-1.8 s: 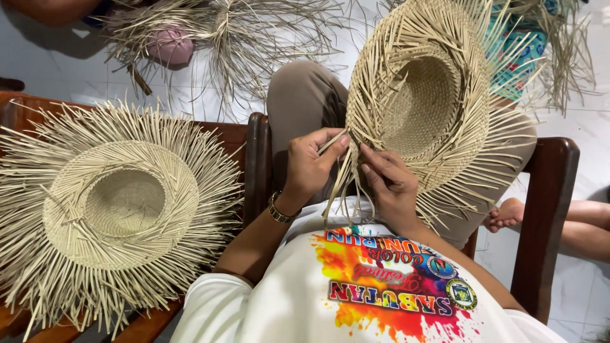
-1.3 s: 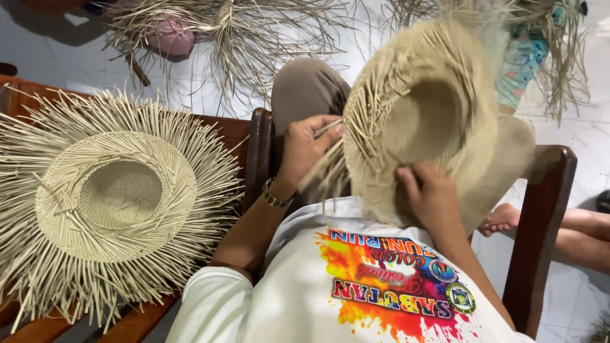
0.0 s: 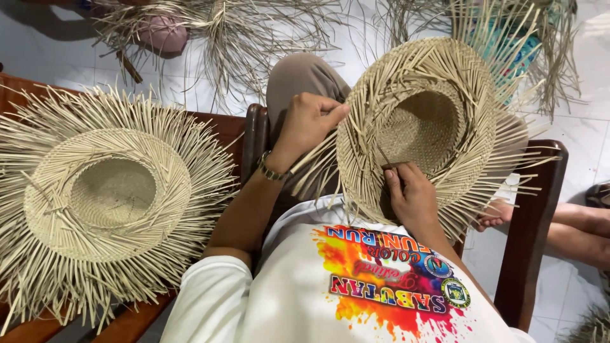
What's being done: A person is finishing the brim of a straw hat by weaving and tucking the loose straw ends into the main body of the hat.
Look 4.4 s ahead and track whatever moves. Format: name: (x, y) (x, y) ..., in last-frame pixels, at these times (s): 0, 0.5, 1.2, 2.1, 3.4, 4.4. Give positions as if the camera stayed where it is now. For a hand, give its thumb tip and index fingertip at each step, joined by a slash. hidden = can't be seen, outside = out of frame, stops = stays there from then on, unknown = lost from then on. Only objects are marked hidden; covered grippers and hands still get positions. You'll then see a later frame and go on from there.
woven straw hat with fringed brim: (419, 131) (418, 132) (422, 121) (418, 111) stops
wooden-handled weaving awl: (387, 161) (394, 157) (404, 151) (363, 148) (360, 145) (359, 143)
left hand: (346, 110)/(346, 112) (389, 64)/(362, 82) (329, 127)/(334, 117) (336, 129)/(337, 123) (335, 127)/(338, 122) (334, 119)/(340, 118)
right hand: (389, 170)/(391, 176) (385, 174)/(386, 174) (407, 162)/(398, 155) (361, 158)/(359, 148) (362, 153)/(355, 148) (359, 150)/(355, 146)

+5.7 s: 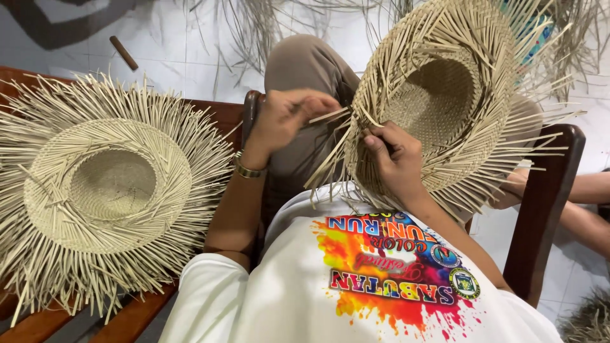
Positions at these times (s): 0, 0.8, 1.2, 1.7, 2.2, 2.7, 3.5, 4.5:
left hand: (319, 96)/(335, 101) (334, 111)/(334, 101) (340, 105)/(341, 103) (344, 103)/(344, 100) (324, 97)/(320, 101) (343, 110)/(345, 104) (338, 109)/(340, 111) (338, 117)/(338, 117)
right hand: (368, 135)/(365, 139) (364, 135)/(361, 138) (362, 135)/(359, 138) (364, 136)/(359, 138) (359, 136)/(357, 135) (358, 139)/(363, 134) (363, 147)/(371, 141) (367, 152)/(360, 137)

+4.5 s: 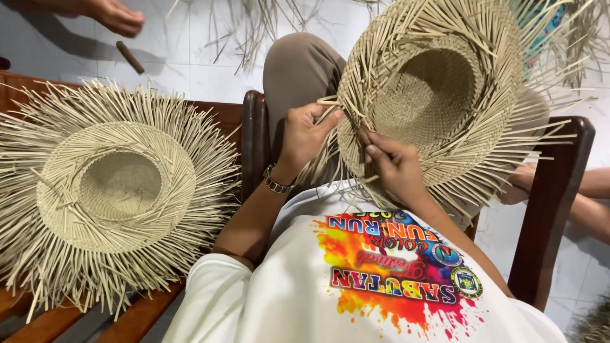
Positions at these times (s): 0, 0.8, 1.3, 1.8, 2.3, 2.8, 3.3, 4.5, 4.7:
wooden-handled weaving awl: (363, 133) (369, 128) (373, 136) (373, 138) (377, 143) (380, 147) (389, 144) (371, 120) (369, 120)
left hand: (337, 114)/(337, 114) (334, 102)/(340, 102) (342, 102)/(339, 92) (338, 97)/(338, 90) (338, 98)/(339, 88) (337, 96)/(339, 89) (345, 106)/(346, 96) (336, 104)/(344, 93) (336, 103)/(343, 90)
right hand: (366, 149)/(359, 134) (384, 160)/(372, 134) (386, 162)/(376, 146) (386, 161)/(375, 145) (381, 167)/(376, 151) (385, 170)/(380, 154) (391, 164)/(392, 134) (390, 143)/(377, 125) (379, 143)/(375, 125)

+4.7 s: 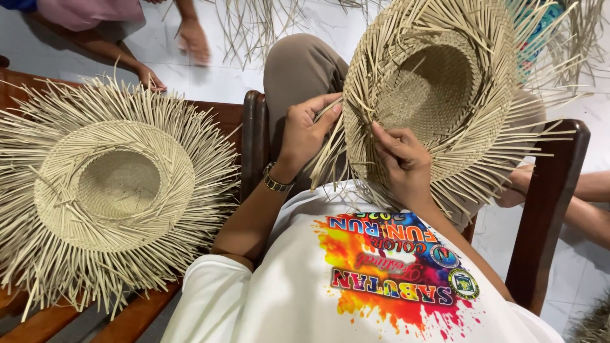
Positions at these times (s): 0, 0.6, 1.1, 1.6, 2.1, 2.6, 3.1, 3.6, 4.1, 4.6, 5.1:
wooden-handled weaving awl: (369, 120) (367, 118) (363, 119) (364, 120) (365, 120) (377, 129) (404, 116) (423, 55) (423, 61) (427, 55) (430, 64)
left hand: (336, 103)/(343, 91) (337, 104)/(346, 92) (337, 103)/(345, 95) (343, 98)/(350, 93) (341, 100)/(348, 95) (341, 103)/(346, 98) (342, 104)/(344, 102) (343, 109)/(345, 99) (340, 105)/(344, 95) (341, 105)/(345, 98) (338, 117)/(344, 112)
right hand: (379, 143)/(375, 125) (375, 140)/(374, 122) (370, 139)/(370, 122) (365, 144)/(372, 122) (364, 145)/(366, 122) (365, 134)/(373, 137) (380, 118)/(385, 132) (388, 73)/(396, 79) (384, 78)/(391, 76) (383, 64)/(393, 71) (382, 66)/(391, 67)

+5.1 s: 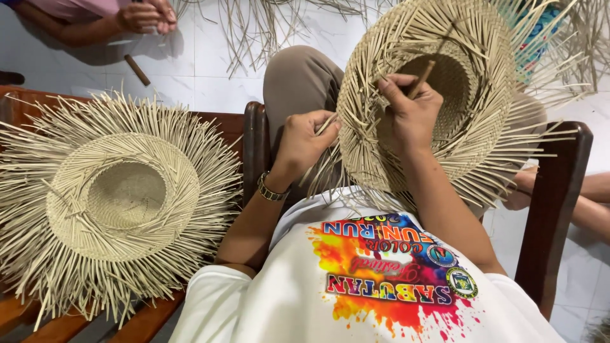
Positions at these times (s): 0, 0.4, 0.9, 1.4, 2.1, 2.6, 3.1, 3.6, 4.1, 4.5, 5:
wooden-handled weaving awl: (426, 71) (411, 81) (381, 130) (372, 148) (368, 143) stops
right hand: (379, 75)/(387, 75) (372, 87)/(382, 88) (388, 141)/(384, 118) (390, 168)/(373, 151) (376, 163)/(372, 148) (377, 164)/(373, 151) (376, 162)/(373, 149) (373, 163)/(372, 147) (383, 163)/(370, 149) (382, 164)/(370, 150) (384, 167)/(375, 154)

